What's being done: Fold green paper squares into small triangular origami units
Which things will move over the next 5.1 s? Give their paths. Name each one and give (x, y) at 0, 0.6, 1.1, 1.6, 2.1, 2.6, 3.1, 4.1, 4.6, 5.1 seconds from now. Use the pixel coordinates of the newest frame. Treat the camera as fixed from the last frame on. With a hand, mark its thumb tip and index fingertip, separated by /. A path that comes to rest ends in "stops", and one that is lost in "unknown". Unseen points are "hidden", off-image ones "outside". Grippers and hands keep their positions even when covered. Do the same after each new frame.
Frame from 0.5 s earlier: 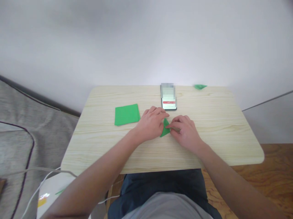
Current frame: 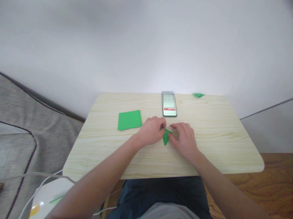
folded green origami paper: (166, 136) (167, 119) (168, 122) (168, 121) (165, 116) (164, 115) (165, 116) (165, 117) (163, 118) (163, 117)
left hand: (163, 129)/(165, 129) (166, 122)/(165, 115) (167, 126)/(165, 122) (166, 125)/(165, 123) (164, 121)/(163, 120) (164, 118)/(162, 117) (165, 121)/(162, 117) (165, 120)/(163, 119) (166, 122)/(162, 113) (165, 120)/(160, 110)
right hand: (171, 133)/(171, 127) (167, 116)/(170, 121) (168, 120)/(168, 123) (168, 122)/(167, 121) (168, 122)/(168, 119) (169, 118)/(168, 118) (169, 118)/(169, 119) (169, 119)/(173, 118) (169, 120)/(172, 118) (170, 120)/(170, 116)

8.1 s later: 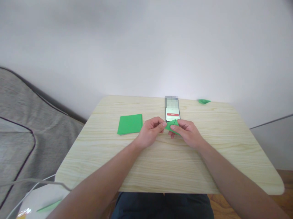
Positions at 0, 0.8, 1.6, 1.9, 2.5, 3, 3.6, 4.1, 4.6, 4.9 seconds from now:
folded green origami paper: (173, 125) (172, 124) (170, 123) (170, 123) (173, 125) (169, 128) (170, 130) (171, 131) (169, 131) (168, 129)
left hand: (168, 123)/(164, 130) (166, 122)/(162, 129) (165, 120)/(161, 128) (164, 120)/(165, 119) (168, 128)/(172, 125) (169, 128)/(169, 126) (168, 127)/(167, 127) (168, 128)/(167, 128) (168, 129)/(168, 128) (166, 126)/(166, 126)
right hand: (171, 127)/(170, 132) (172, 128)/(172, 135) (173, 126)/(173, 134) (173, 126)/(174, 134) (174, 122)/(176, 133) (172, 129)/(172, 125) stops

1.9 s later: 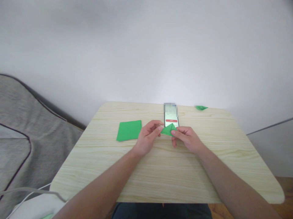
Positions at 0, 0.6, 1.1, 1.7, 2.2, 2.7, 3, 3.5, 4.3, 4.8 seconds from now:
folded green origami paper: (169, 130) (172, 132) (168, 135) (169, 137) (170, 138) (168, 138) (167, 136) (167, 135) (167, 132) (166, 132)
left hand: (162, 127)/(164, 126) (167, 134)/(170, 132) (168, 134)/(168, 133) (167, 134)/(166, 133) (167, 135)/(166, 134) (167, 135)/(167, 134) (165, 133)/(165, 133) (164, 132)/(164, 131) (161, 130)/(158, 127) (159, 128)/(155, 127)
right hand: (172, 132)/(173, 140) (172, 129)/(174, 139) (171, 136)/(171, 131) (171, 135)/(172, 133) (170, 134)/(171, 134) (169, 136)/(171, 135) (171, 134)/(172, 133) (172, 134)/(173, 132) (175, 131)/(177, 130) (175, 130)/(177, 130)

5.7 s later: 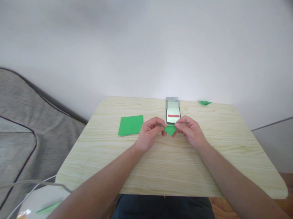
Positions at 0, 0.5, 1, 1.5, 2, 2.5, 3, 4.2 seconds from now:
left hand: (165, 127)/(166, 127) (168, 129)/(169, 130) (168, 128)/(168, 126) (169, 127)/(167, 129) (170, 127)/(168, 131) (170, 126)/(167, 130) (166, 122)/(163, 127) (166, 121)/(164, 126)
right hand: (176, 125)/(177, 124) (174, 126)/(173, 129) (172, 128)/(172, 129) (174, 125)/(173, 132) (173, 128)/(172, 130) (173, 128)/(173, 132) (175, 127)/(173, 127) (179, 124)/(175, 126)

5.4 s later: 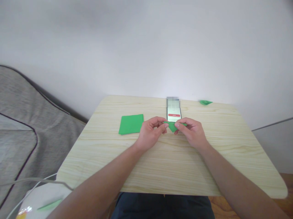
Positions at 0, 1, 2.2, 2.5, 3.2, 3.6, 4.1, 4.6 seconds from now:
folded green origami paper: (172, 126) (170, 129) (171, 138) (176, 128) (174, 129) (171, 128) (171, 124) (172, 125)
left hand: (170, 125)/(167, 122) (170, 125)/(167, 127) (171, 129)/(168, 129) (175, 129)/(170, 135) (174, 127)/(167, 132) (170, 122)/(165, 131) stops
right hand: (175, 124)/(175, 126) (172, 128)/(170, 130) (180, 144)/(176, 145) (184, 136)/(178, 136) (175, 129)/(177, 133) (172, 127)/(173, 132) (170, 135)/(172, 139) (171, 135)/(173, 139)

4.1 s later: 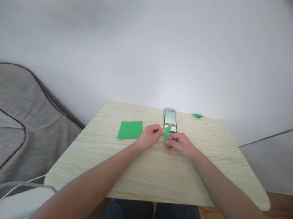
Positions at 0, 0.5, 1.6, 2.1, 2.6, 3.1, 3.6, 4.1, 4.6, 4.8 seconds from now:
folded green origami paper: (167, 132) (168, 133) (169, 137) (169, 138) (170, 139) (170, 139) (173, 141) (176, 142) stops
left hand: (166, 130)/(161, 137) (165, 130)/(161, 138) (167, 133)/(164, 139) (167, 133)/(165, 139) (169, 133)/(165, 140) (168, 135)/(163, 142) (170, 137)/(166, 143) (173, 142)/(174, 135) stops
right hand: (166, 142)/(168, 146) (167, 143)/(168, 147) (172, 139)/(169, 142) (172, 141)/(168, 142) (173, 141)/(170, 142) (172, 140)/(171, 141) (170, 139)/(170, 142) (170, 140)/(169, 144) (168, 142)/(169, 142) (168, 141)/(169, 135)

